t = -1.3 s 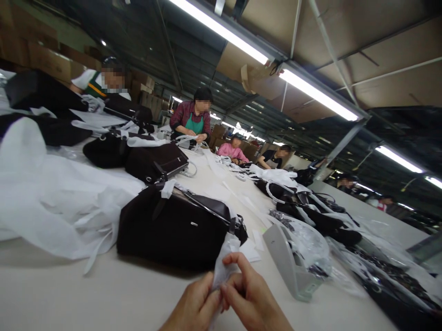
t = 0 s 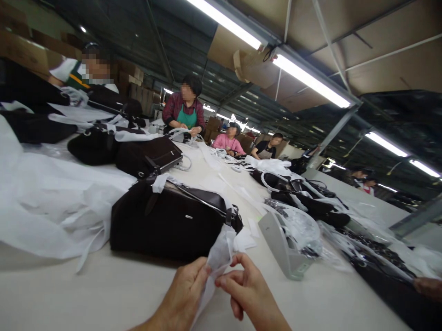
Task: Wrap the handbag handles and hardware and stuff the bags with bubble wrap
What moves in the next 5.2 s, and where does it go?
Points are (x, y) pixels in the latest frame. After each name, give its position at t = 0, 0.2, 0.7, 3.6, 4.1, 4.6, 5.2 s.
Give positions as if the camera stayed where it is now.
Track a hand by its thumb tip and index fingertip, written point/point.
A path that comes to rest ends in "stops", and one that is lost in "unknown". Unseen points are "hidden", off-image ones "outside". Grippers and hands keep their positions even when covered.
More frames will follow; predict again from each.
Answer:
white handle wrapping strip: (217, 262) (216, 263) (215, 256) hidden hidden (217, 278) (218, 278)
left hand: (212, 264)/(211, 285) (212, 259)/(210, 280) (214, 255)/(210, 274) unknown
right hand: (217, 277)/(231, 270) (219, 278)/(231, 273) (225, 271)/(222, 284) (293, 234)/(295, 241) (316, 269)/(320, 281) (225, 326)/outside (216, 319)/(220, 308)

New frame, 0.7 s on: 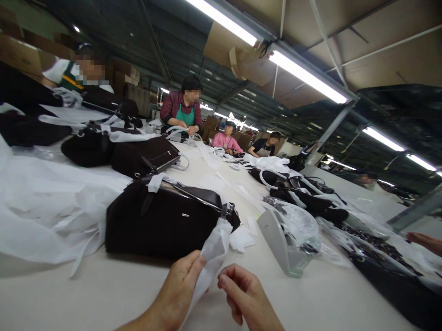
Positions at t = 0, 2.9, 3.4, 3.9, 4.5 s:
white handle wrapping strip: (213, 256) hidden hidden (215, 278) (217, 278)
right hand: (223, 271)/(221, 283) (292, 231)/(295, 238) (316, 266)/(320, 278) (223, 327)/outside (215, 319)/(218, 308)

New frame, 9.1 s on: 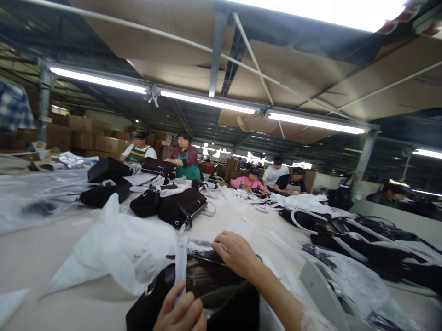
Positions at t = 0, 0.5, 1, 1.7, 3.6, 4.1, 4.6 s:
black handbag: (204, 296) (197, 296) (214, 295) (207, 308) hidden (212, 308) (207, 315)
white handle wrapping strip: (181, 267) (181, 268) (183, 254) hidden hidden (195, 261) hidden
rolled white-wrapped shoulder strap: (200, 246) (189, 242) (215, 233) (196, 256) hidden hidden hidden
left hand: (199, 312)/(204, 316) (195, 306)/(202, 307) (204, 282)/(200, 291) (175, 297)/(184, 301) unknown
right hand: (213, 243)/(215, 249) (188, 248)/(191, 245) (214, 233)/(215, 233) (204, 264)/(199, 243) (218, 263)/(203, 244) (236, 224)/(231, 221) unknown

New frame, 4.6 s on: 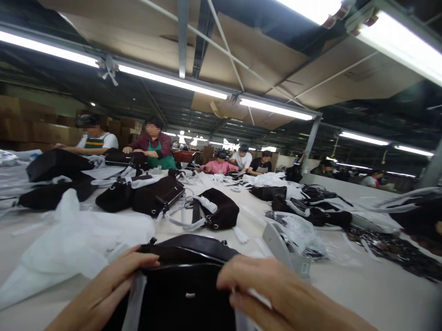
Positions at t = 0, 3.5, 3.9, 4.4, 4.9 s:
black handbag: (186, 285) (246, 275) stops
bubble wrap sheet: hidden outside outside (218, 312) outside

